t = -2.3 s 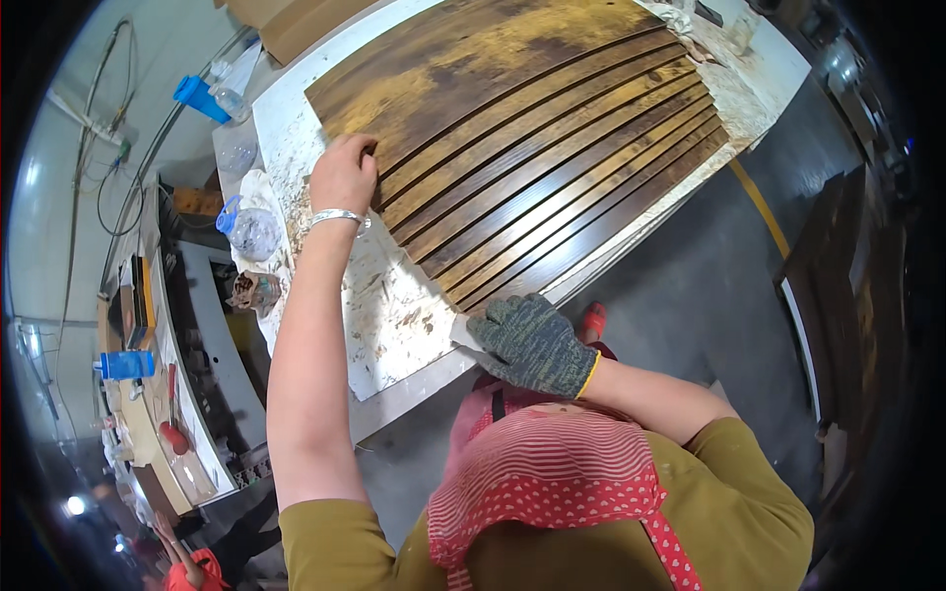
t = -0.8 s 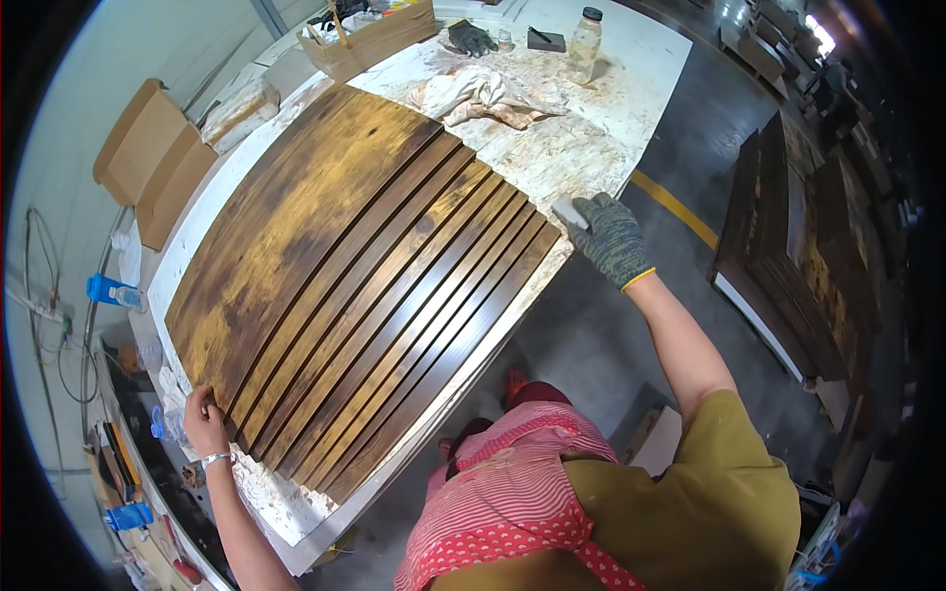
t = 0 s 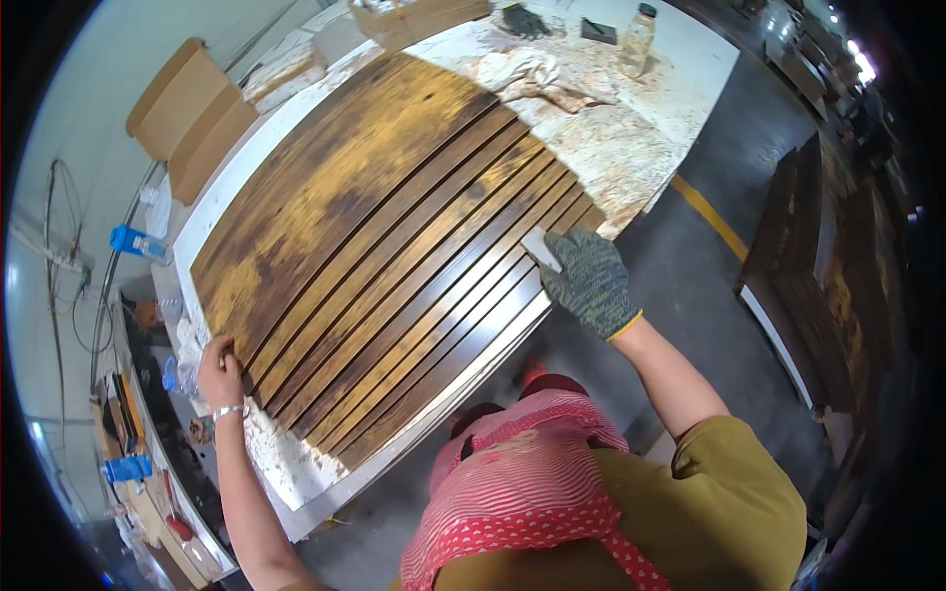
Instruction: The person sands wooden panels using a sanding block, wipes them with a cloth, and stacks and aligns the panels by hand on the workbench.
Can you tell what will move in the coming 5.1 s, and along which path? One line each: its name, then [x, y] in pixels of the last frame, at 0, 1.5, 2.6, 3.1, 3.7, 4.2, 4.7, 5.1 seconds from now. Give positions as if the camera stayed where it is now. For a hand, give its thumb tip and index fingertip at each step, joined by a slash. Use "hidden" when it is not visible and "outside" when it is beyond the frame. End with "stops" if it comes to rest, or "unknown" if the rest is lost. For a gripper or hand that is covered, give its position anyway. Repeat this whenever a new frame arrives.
small white sanding block: [541, 248] [346, 421] [547, 216] [468, 281] [304, 457] [286, 427] [355, 366] [530, 196]
left hand: [224, 353]/[227, 341] [232, 343]/[237, 330] [226, 359]/[228, 342] [228, 352]/[231, 340] [237, 339]/[242, 330] [241, 334]/[245, 328] [241, 322]/[234, 296] [232, 332]/[228, 306]
right hand: [547, 272]/[553, 239] [366, 436]/[351, 414] [558, 224]/[562, 197] [477, 304]/[480, 267] [321, 466]/[316, 443] [308, 442]/[291, 421] [380, 381]/[367, 358] [544, 218]/[540, 184]

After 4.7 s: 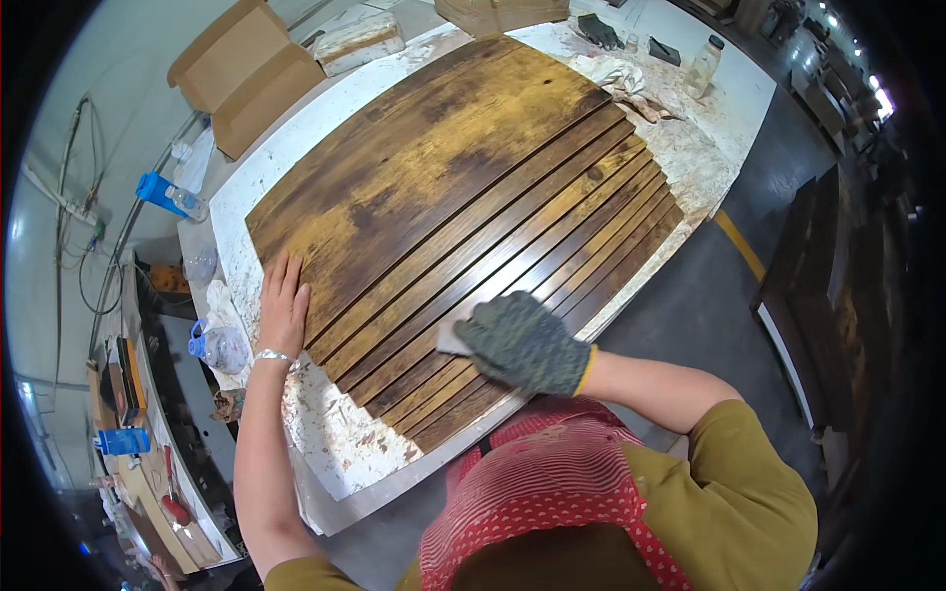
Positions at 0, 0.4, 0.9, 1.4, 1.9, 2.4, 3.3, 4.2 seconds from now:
small white sanding block: [454, 338] [624, 190] [628, 171] [569, 215] [364, 384] [361, 358] [643, 137] [525, 197]
right hand: [481, 354]/[469, 330] [635, 210]/[632, 180] [630, 184]/[632, 163] [577, 236]/[581, 203] [382, 405]/[383, 383] [386, 382]/[386, 353] [646, 153]/[649, 130] [530, 220]/[539, 190]

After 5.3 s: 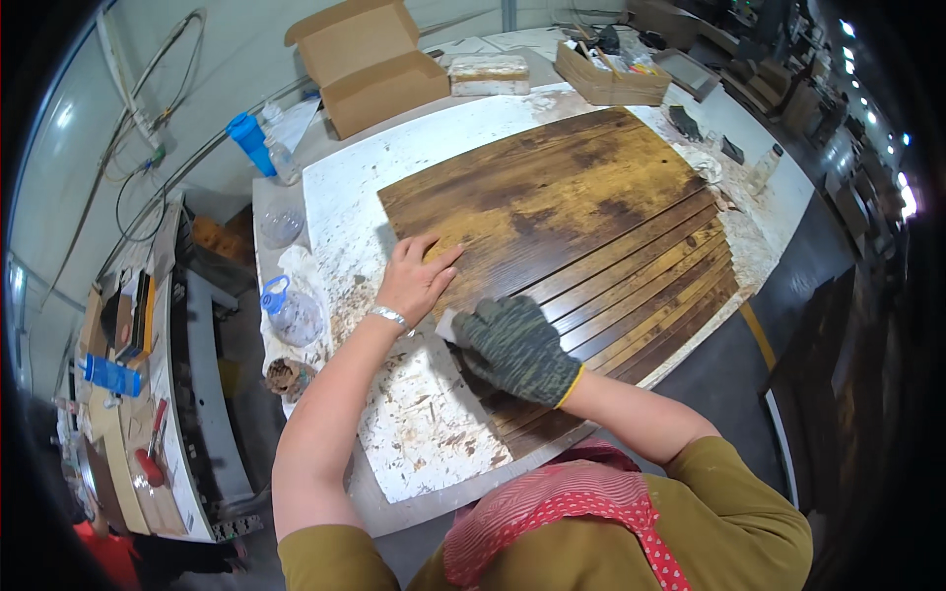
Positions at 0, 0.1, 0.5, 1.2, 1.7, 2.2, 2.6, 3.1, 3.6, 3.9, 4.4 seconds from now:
small white sanding block: [449, 327] [480, 310] [567, 259] [710, 186] [719, 200] [423, 442] hidden hidden hidden hidden hidden
stained white cloth: [718, 180] [718, 180] [718, 180] [718, 180] [718, 180] [718, 180] [718, 180] [718, 180] [685, 174] [706, 146] [725, 185]
left hand: [449, 271]/[458, 250] [442, 276]/[450, 254] [425, 283]/[436, 260] [413, 293]/[415, 267] [416, 295]/[422, 267] [463, 290]/[462, 268] [467, 294]/[464, 272] [440, 302]/[444, 271] [432, 308]/[425, 286] [426, 310]/[413, 290] [429, 301]/[428, 274]
right hand: [476, 345]/[478, 323] [500, 333]/[504, 312] [584, 279]/[589, 260] [712, 195]/[713, 185] [719, 207]/[719, 193] [446, 457]/[434, 435] [355, 448]/[338, 431] [675, 262]/[659, 234] [680, 179]/[696, 171] [704, 164]/[701, 144] [725, 193]/[727, 178]

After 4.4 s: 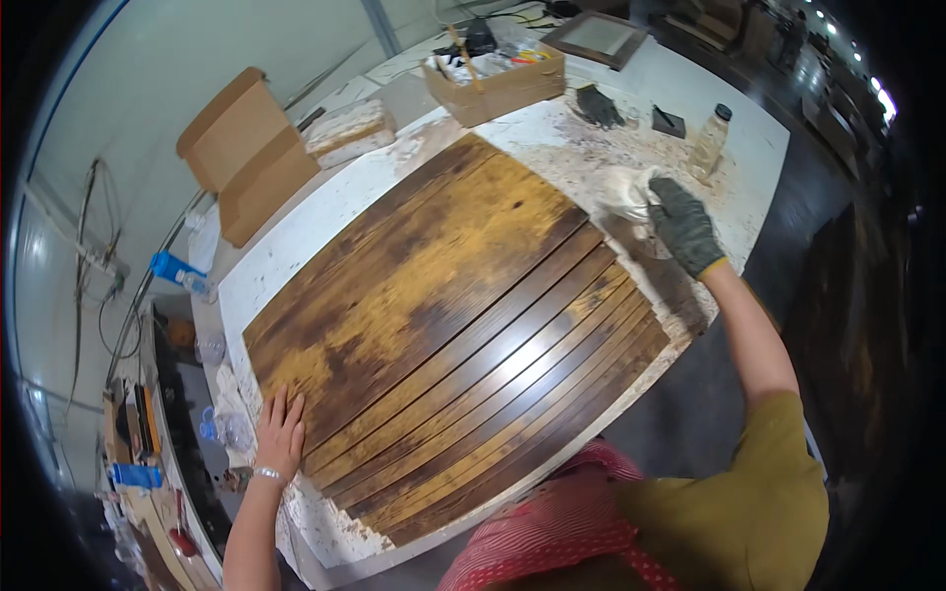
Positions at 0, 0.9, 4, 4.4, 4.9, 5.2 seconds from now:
stained white cloth: [636, 202] [378, 357] [675, 276] [681, 271] [448, 493] [435, 497]
left hand: [299, 425]/[297, 398] [310, 403]/[309, 375] [308, 388]/[299, 359] [305, 389]/[296, 359] [318, 384]/[307, 354] [326, 378]/[313, 348]
right hand: [642, 210]/[644, 183] [397, 385]/[395, 357] [655, 320]/[651, 303] [658, 298]/[663, 274] [510, 495]/[494, 468] [445, 504]/[430, 487]

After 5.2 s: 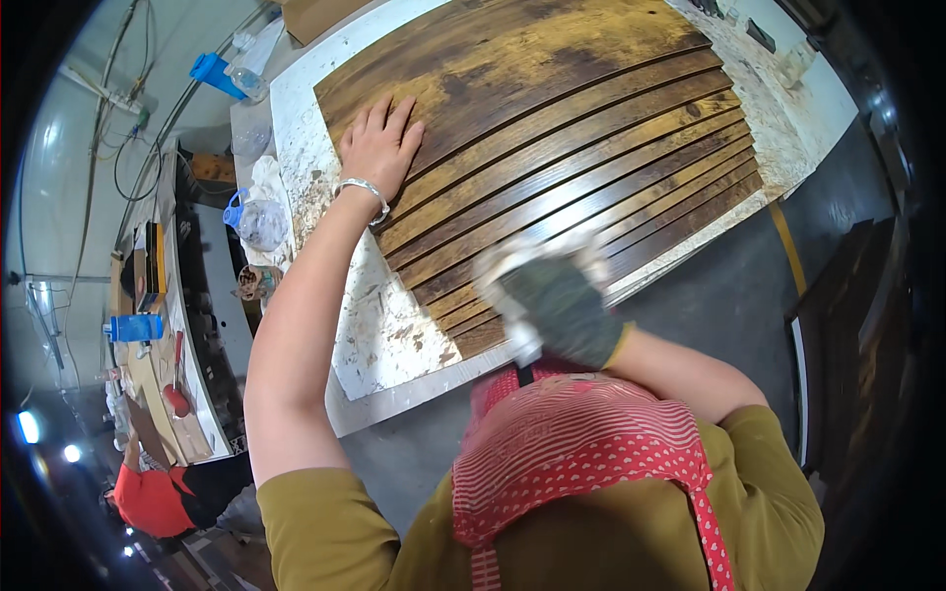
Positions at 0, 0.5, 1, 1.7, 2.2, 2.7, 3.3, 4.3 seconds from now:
stained white cloth: [529, 285] [445, 333] [562, 316] [562, 296] [626, 252] [708, 193] [782, 166] hidden
right hand: [532, 303]/[521, 276] [455, 369]/[439, 346] [565, 312]/[567, 300] [553, 328]/[532, 302] [666, 263]/[620, 238] [748, 179]/[703, 171] [774, 155]/[765, 136] [624, 4]/[618, 20]

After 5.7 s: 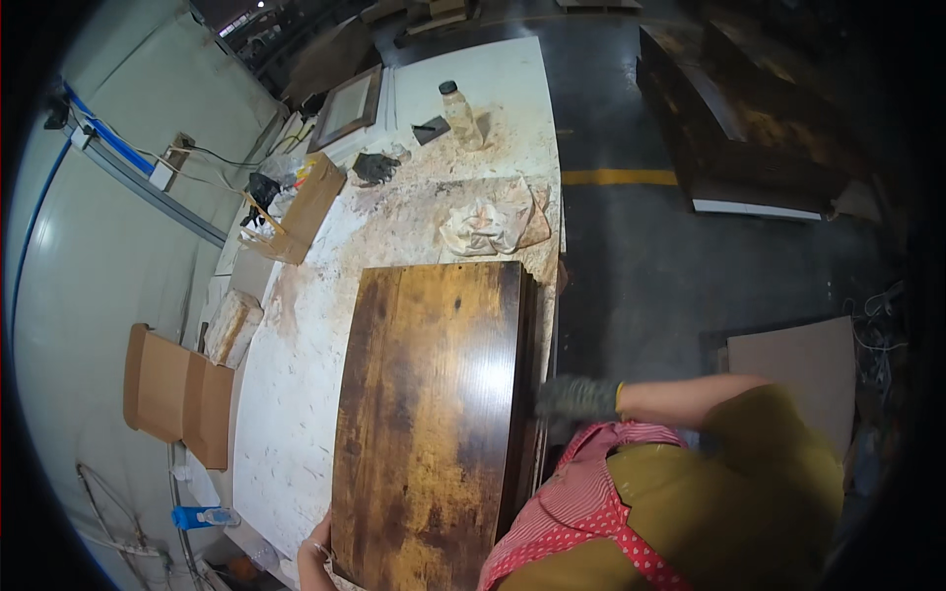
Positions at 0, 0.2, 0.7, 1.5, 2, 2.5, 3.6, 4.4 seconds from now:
stack of dark brown wooden panels: [432, 421] [437, 409] [437, 428] [407, 430] [409, 418] [408, 411] [401, 433] [401, 438]
left hand: [326, 501]/[347, 511] [335, 511]/[356, 519] [343, 517]/[366, 520] [446, 556]/[464, 542] [331, 500]/[343, 488] [333, 483]/[335, 481] [411, 540]/[415, 510] [512, 541]/[469, 551]
right hand: [547, 427]/[544, 418] [552, 460]/[550, 453] [530, 431]/[530, 434] [384, 366]/[387, 359] [364, 344]/[368, 356] [360, 361]/[366, 384] [463, 386]/[436, 373] [530, 392]/[497, 383]

